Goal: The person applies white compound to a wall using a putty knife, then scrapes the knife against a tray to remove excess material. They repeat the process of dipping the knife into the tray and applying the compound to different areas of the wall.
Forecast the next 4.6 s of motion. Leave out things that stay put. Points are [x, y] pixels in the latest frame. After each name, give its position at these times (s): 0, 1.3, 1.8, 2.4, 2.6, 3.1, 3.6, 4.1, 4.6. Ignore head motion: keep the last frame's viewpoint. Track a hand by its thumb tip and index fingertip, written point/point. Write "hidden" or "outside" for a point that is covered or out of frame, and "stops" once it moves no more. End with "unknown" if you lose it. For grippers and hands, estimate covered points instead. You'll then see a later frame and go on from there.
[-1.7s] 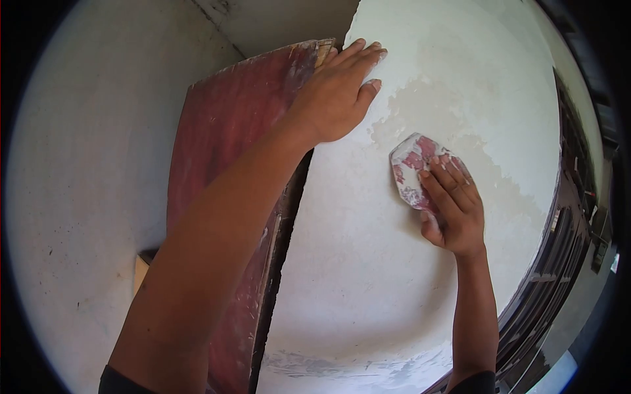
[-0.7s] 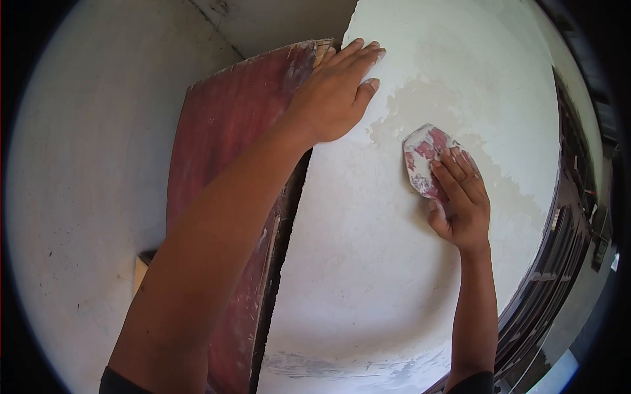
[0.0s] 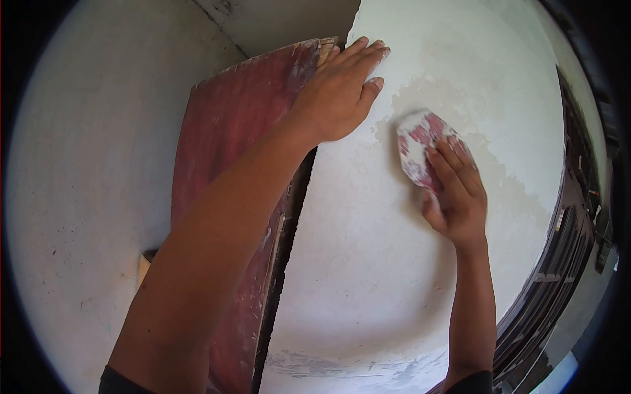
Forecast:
red hexagonal putty scraper: [427, 148] [411, 155] [424, 319] outside outside outside outside stops
left hand: [378, 81]/[383, 50] [376, 81]/[383, 51] [379, 83]/[383, 52] outside outside unknown
right hand: [428, 188]/[432, 150] [414, 199]/[414, 162] [424, 371]/[427, 322] outside outside outside outside outside outside

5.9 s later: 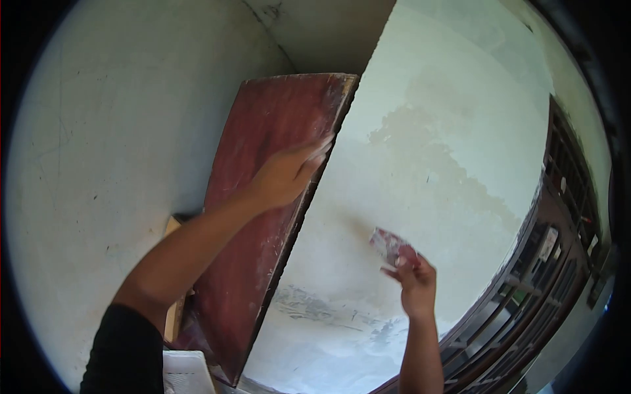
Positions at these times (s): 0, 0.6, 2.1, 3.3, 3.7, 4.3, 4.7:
red hexagonal putty scraper: [394, 248] [372, 160] [364, 156] [381, 168] [375, 174] [368, 158] [365, 157]
left hand: [321, 157]/[330, 135] [371, 109]/[379, 85] [367, 105]/[378, 84] stops
right hand: [400, 258]/[397, 247] [380, 178]/[371, 155] [365, 176]/[366, 152] [385, 189]/[381, 164] [381, 196]/[376, 171] [374, 184]/[371, 157] [369, 181]/[366, 155]

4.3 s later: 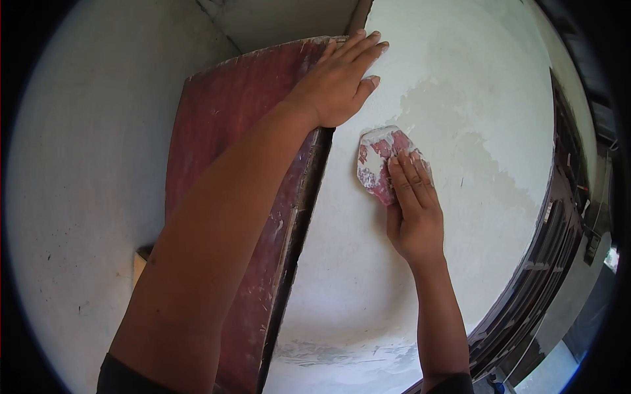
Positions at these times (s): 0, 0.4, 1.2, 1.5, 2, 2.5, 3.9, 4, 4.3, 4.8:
red hexagonal putty scraper: [386, 164] [380, 162] [388, 164] [392, 148] [383, 170] [379, 189] [393, 185] [396, 180] [391, 185] [373, 233]
right hand: [398, 201]/[393, 163] [389, 198]/[384, 160] [394, 199]/[395, 164] [399, 186]/[403, 147] [389, 204]/[390, 172] [384, 226]/[387, 190] [396, 219]/[407, 185] [401, 212]/[414, 177] [397, 216]/[407, 180] [382, 267]/[388, 233]

